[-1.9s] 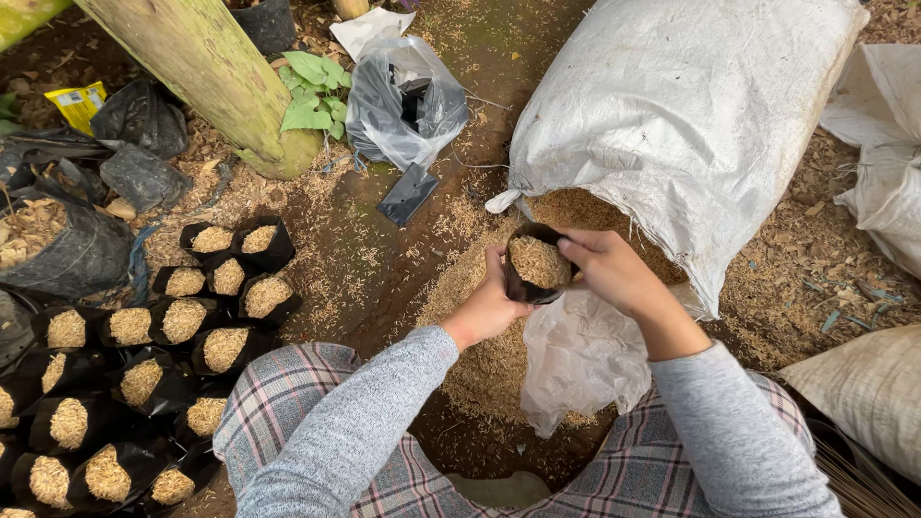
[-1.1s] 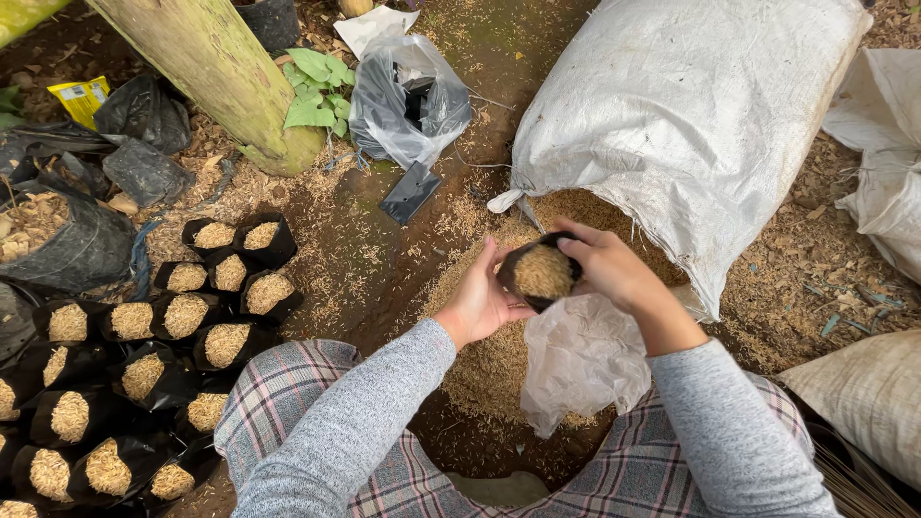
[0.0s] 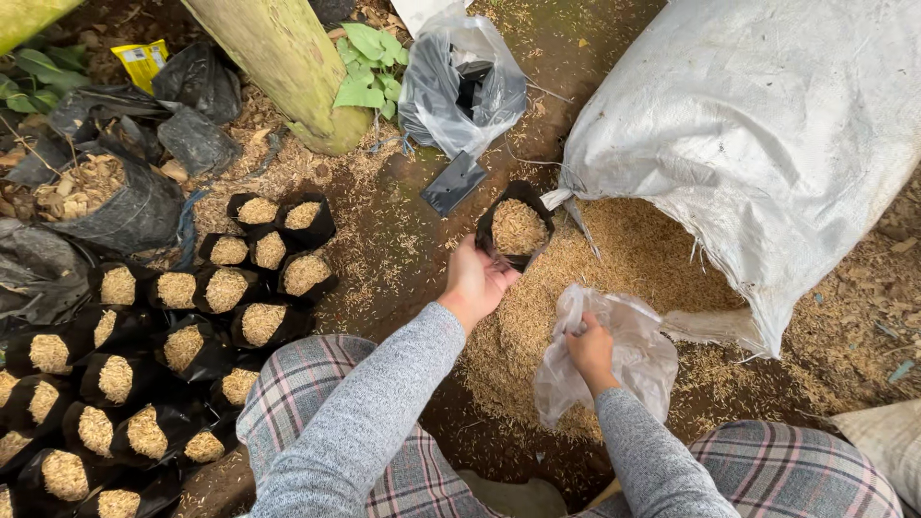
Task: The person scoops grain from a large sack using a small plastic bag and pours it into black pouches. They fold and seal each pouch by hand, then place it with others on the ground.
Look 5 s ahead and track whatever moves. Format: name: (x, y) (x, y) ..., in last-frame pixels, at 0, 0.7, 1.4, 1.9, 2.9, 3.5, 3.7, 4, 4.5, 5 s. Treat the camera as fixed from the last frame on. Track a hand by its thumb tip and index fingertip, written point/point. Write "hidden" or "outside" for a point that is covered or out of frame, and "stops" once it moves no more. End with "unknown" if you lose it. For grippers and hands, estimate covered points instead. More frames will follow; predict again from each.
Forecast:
black pouch filled with grain: (515, 229) (526, 235) (603, 289) (559, 248) (586, 306) (599, 296) (583, 289) (589, 281) (591, 288) (592, 292)
small translucent white plastic bag: (604, 357) (598, 357) (671, 327) (660, 348) (634, 387) stops
left hand: (477, 235)/(502, 231) (482, 239)/(506, 240) (556, 276)/(579, 281) (520, 254)/(553, 252) (577, 337)/(568, 265) (578, 317)/(555, 263) (558, 283)/(557, 253) (528, 267)/(553, 254) (546, 297)/(566, 284) (564, 328)/(573, 278)
right hand: (563, 326)/(576, 304) (579, 316)/(581, 303) (644, 300)/(637, 279) (621, 337)/(631, 318) (608, 274)/(599, 247) (636, 253)/(616, 250) (624, 263)/(612, 246) (626, 268)/(610, 253) (629, 278)/(614, 259) (631, 280)/(613, 257)

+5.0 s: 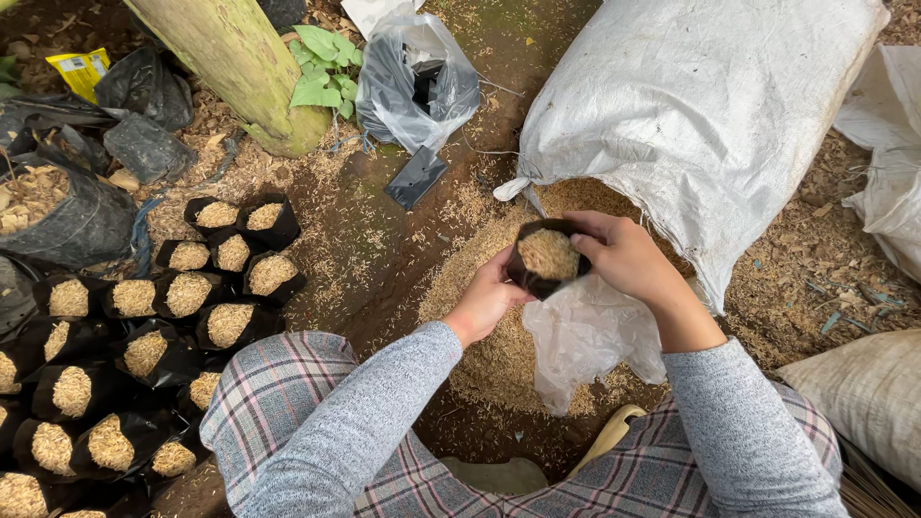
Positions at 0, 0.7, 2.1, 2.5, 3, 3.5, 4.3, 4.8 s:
black pouch filled with grain: (548, 258) (527, 253) (513, 238) (560, 276) (527, 242) (522, 254) (570, 281) (558, 282)
small translucent white plastic bag: (590, 334) (590, 334) (598, 283) (620, 301) (634, 294) (597, 325) (584, 333) (584, 333)
left hand: (526, 294)/(531, 249) (534, 293)/(495, 227) (512, 273)/(486, 214) (550, 313)/(541, 242) (531, 287)/(507, 228) (508, 288)/(494, 229) (518, 262)/(517, 247) (509, 263)/(539, 265)
right hand: (581, 240)/(564, 222) (591, 236)/(589, 255) (589, 254)/(592, 246) (601, 267)/(598, 246) (615, 263)/(620, 251) (576, 256)/(578, 249) (593, 246)/(586, 252) (577, 257)/(569, 248)

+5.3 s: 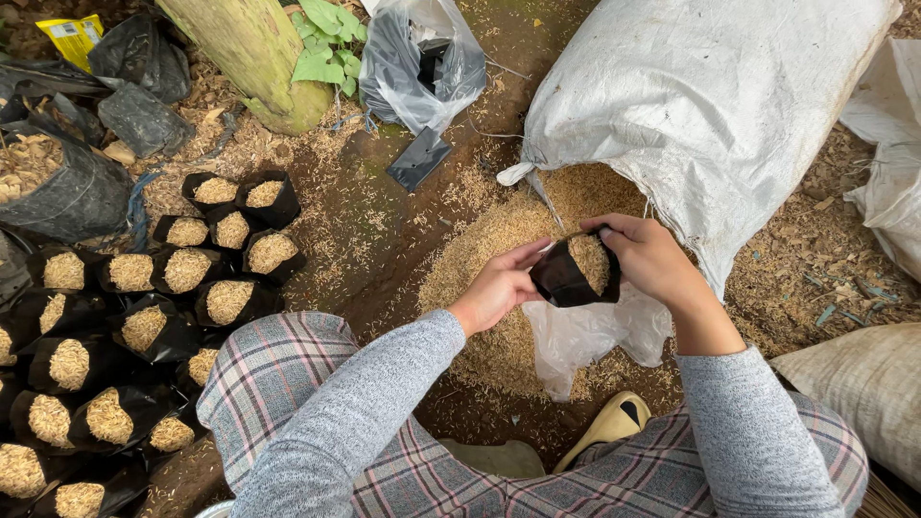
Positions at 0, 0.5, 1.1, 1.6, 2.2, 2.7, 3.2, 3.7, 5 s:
black pouch filled with grain: (578, 269) (547, 220) (542, 203) (534, 206) (558, 235) (503, 262) (345, 217) hidden (300, 214)
left hand: (531, 284)/(548, 238) (533, 269)/(528, 207) (528, 253)/(508, 194) (517, 250)/(503, 191) (544, 276)/(524, 207) (490, 234)/(462, 226) (216, 126)/(213, 121) (238, 128)/(236, 118) (440, 161)/(429, 150)
right hand: (603, 234)/(583, 227) (603, 219)/(588, 214) (549, 254)/(564, 255) (553, 258)/(559, 248) (596, 222)/(577, 216) (523, 239)/(508, 233) (368, 201)/(355, 199) (278, 193)/(279, 192) (570, 273)/(571, 253)

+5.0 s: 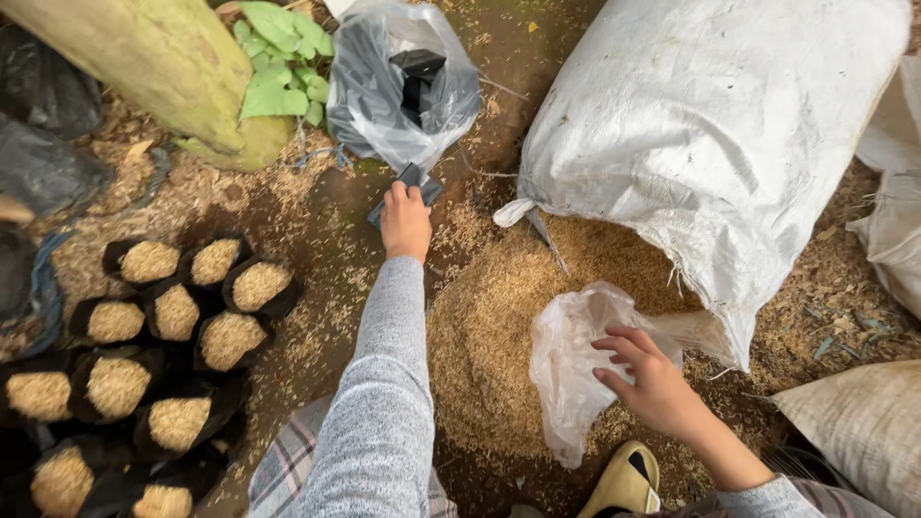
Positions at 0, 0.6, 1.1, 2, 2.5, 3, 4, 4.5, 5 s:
empty black plastic pouch: (407, 193) (411, 194) (532, 262) (563, 302) (557, 302) (555, 311) (560, 307) stops
flat folded black plastic pouch: hidden hidden (573, 300) (642, 377) (629, 370) (623, 379) stops
left hand: (427, 208)/(413, 195) (423, 196)/(418, 188) (530, 249)/(529, 253) (576, 330)/(574, 315) (561, 316)/(563, 312) (571, 333)/(569, 324) stops
right hand: (596, 372)/(594, 340) (605, 384)/(603, 353) (580, 331)/(584, 299) (587, 375)/(601, 335) (599, 358)/(598, 336) (599, 349)/(597, 347) (601, 329)/(608, 337) (608, 328)/(614, 337) (610, 327)/(617, 335)

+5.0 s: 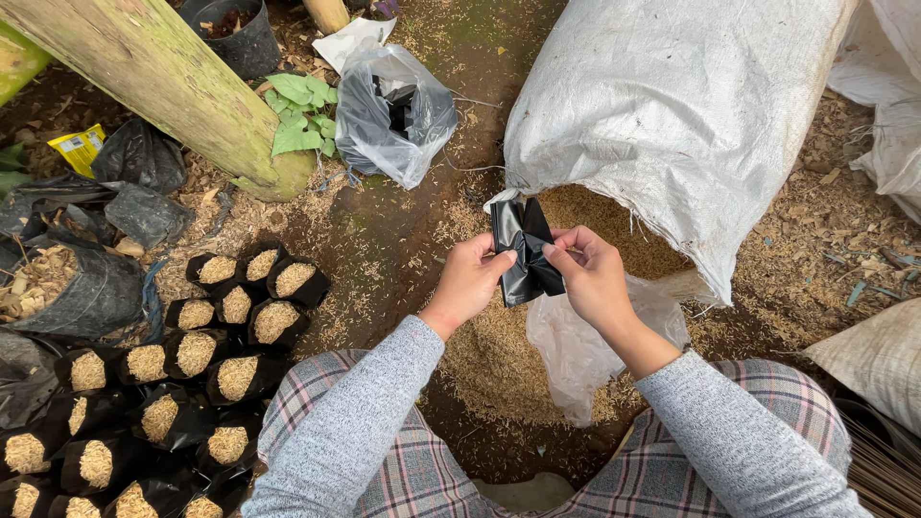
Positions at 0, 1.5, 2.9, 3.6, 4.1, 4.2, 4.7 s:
empty black plastic pouch: (525, 252) (523, 269) (543, 270) (540, 256) (538, 255) (538, 256) (530, 251)
flat folded black plastic pouch: (515, 253) (514, 271) (366, 236) stops
left hand: (513, 255)/(518, 254) (516, 258)/(506, 274) (532, 256)/(519, 253) (531, 250)/(525, 254) (530, 250)/(526, 253) stops
right hand: (548, 249)/(556, 256) (541, 258)/(551, 265) (537, 265)/(554, 268) stops

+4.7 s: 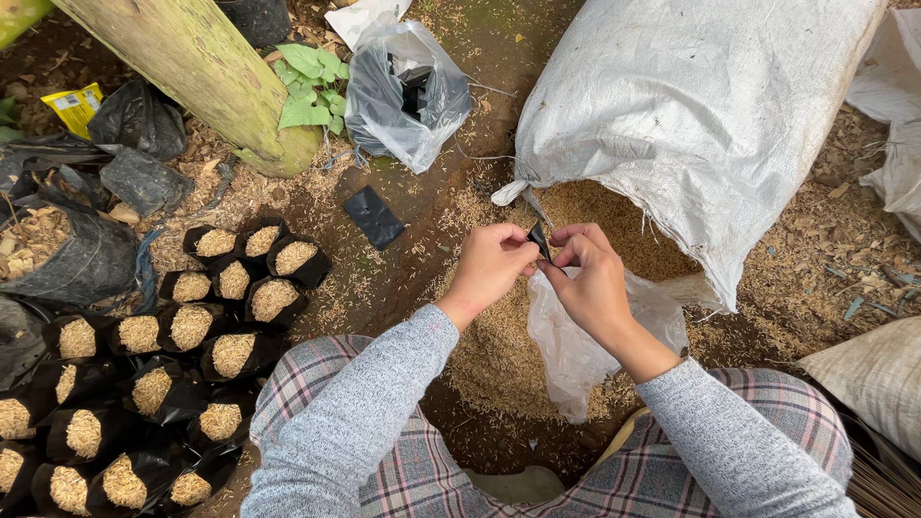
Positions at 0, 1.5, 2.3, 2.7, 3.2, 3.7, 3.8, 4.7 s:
left hand: (535, 248)/(535, 248) (533, 243)/(537, 249) (527, 241)/(530, 246) (535, 252)/(536, 251) (533, 256)/(531, 253) (524, 260)/(516, 255) (516, 260)/(508, 256) (526, 262)/(512, 228)
right hand: (543, 265)/(562, 266) (554, 259)/(562, 257) (561, 253)/(567, 252) (560, 246)/(564, 251) (556, 256)/(558, 243) (561, 259)/(564, 251) (566, 257)/(569, 245) (564, 260)/(578, 263)

